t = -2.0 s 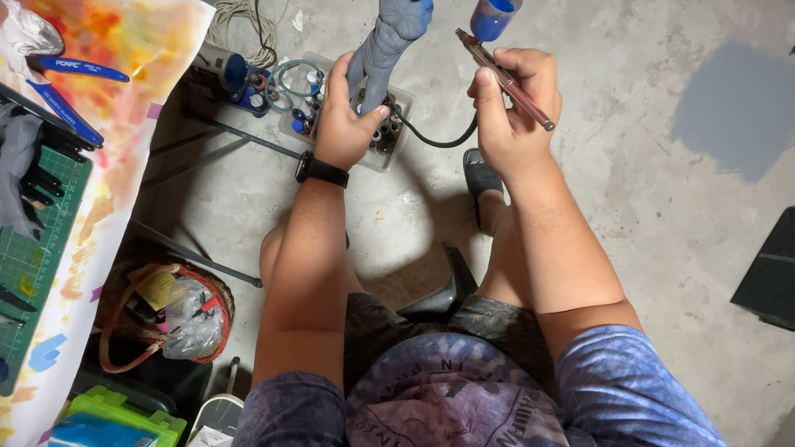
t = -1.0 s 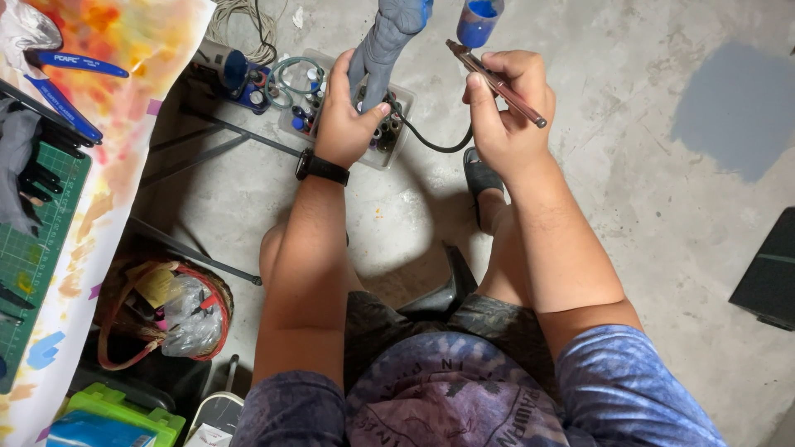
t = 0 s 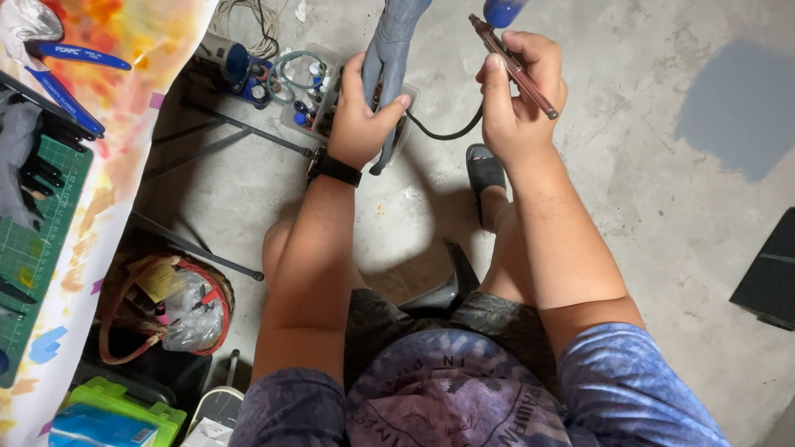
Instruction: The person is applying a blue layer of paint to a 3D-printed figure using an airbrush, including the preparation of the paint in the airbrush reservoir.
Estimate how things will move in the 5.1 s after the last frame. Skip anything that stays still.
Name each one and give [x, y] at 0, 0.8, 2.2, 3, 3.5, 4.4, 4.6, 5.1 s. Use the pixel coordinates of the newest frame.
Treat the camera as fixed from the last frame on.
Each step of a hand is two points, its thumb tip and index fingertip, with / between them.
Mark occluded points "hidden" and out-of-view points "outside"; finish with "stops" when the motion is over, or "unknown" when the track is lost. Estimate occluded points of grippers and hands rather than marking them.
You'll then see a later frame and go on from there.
airbrush with blue paint cup and hose: [511, 66] [507, 65] [492, 71] [474, 82] [475, 80] [487, 73] [481, 77] [467, 88]
right hand: [497, 59]/[510, 45] [493, 60]/[508, 51] [478, 68]/[494, 58] [457, 81]/[474, 69] [459, 78]/[474, 66] [472, 71]/[488, 60] [465, 75]/[481, 65] [451, 86]/[465, 73]

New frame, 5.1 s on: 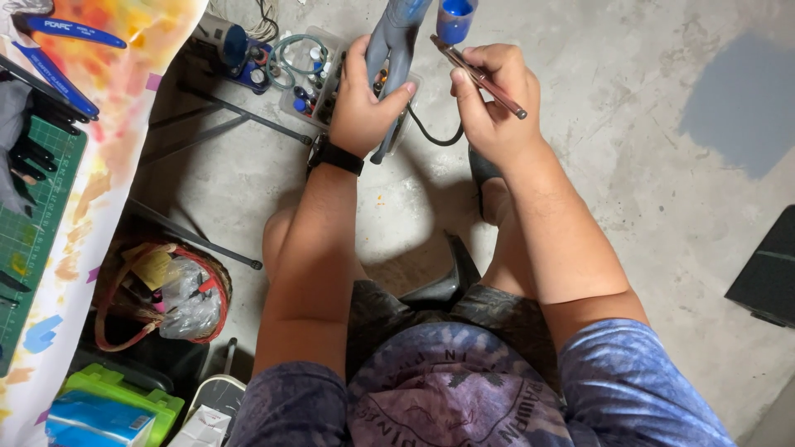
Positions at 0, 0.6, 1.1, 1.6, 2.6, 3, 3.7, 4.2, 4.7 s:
airbrush with blue paint cup and hose: [477, 76] [519, 48] [485, 70] [509, 55] [509, 57] [494, 65] [506, 54] [493, 61] [515, 47]
left hand: [409, 86]/[374, 37] [408, 83]/[374, 37] [406, 82]/[377, 38] [404, 81]/[377, 40] [402, 84]/[390, 41] stops
right hand: [460, 74]/[475, 60] [505, 45]/[521, 35] [467, 68]/[484, 57] [494, 50]/[510, 40] [492, 53]/[506, 41] [480, 58]/[489, 47] [492, 48]/[504, 34] [478, 56]/[488, 44] [499, 42]/[515, 28]

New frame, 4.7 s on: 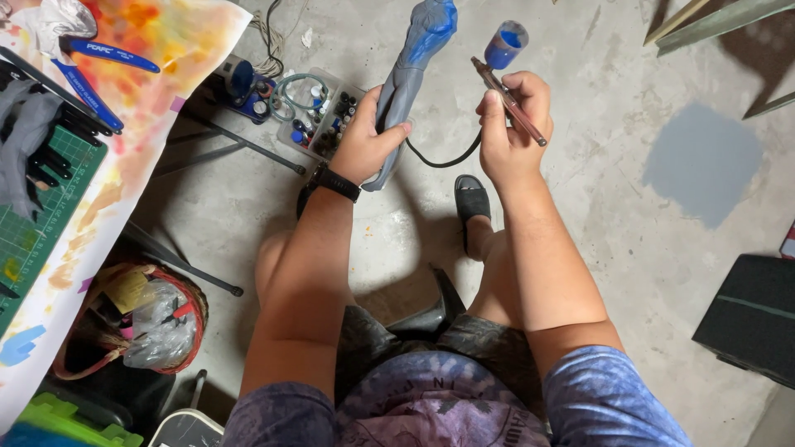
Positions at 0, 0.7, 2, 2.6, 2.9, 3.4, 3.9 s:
gray and blue 3D-printed figure: [407, 75] [406, 76] [410, 74] [409, 75] [410, 74] [391, 68] [437, 128]
airbrush with blue paint cup and hose: [507, 99] [486, 112] [512, 101] [496, 109] [488, 114] [509, 97] [492, 100]
left hand: [404, 124]/[393, 89] [404, 124]/[395, 89] [402, 123]/[404, 93] [401, 122]/[403, 91] [402, 123]/[403, 91] [399, 123]/[385, 71] [440, 204]/[437, 136]
right hand: [494, 95]/[507, 84] [470, 108]/[484, 97] [498, 96]/[509, 77] [480, 105]/[493, 95] [471, 109]/[483, 100] [495, 95]/[509, 78] [486, 93]/[469, 78]

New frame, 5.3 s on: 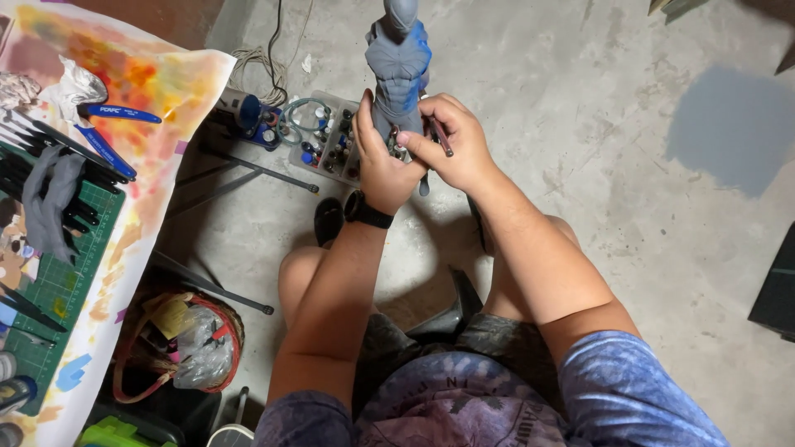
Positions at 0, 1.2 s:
gray and blue 3D-printed figure: [397, 109] [434, 92]
airbrush with blue paint cup and hose: [435, 123] [462, 114]
left hand: [427, 132]/[364, 92] [457, 156]/[446, 173]
right hand: [399, 134]/[414, 120] [423, 107]/[441, 106]

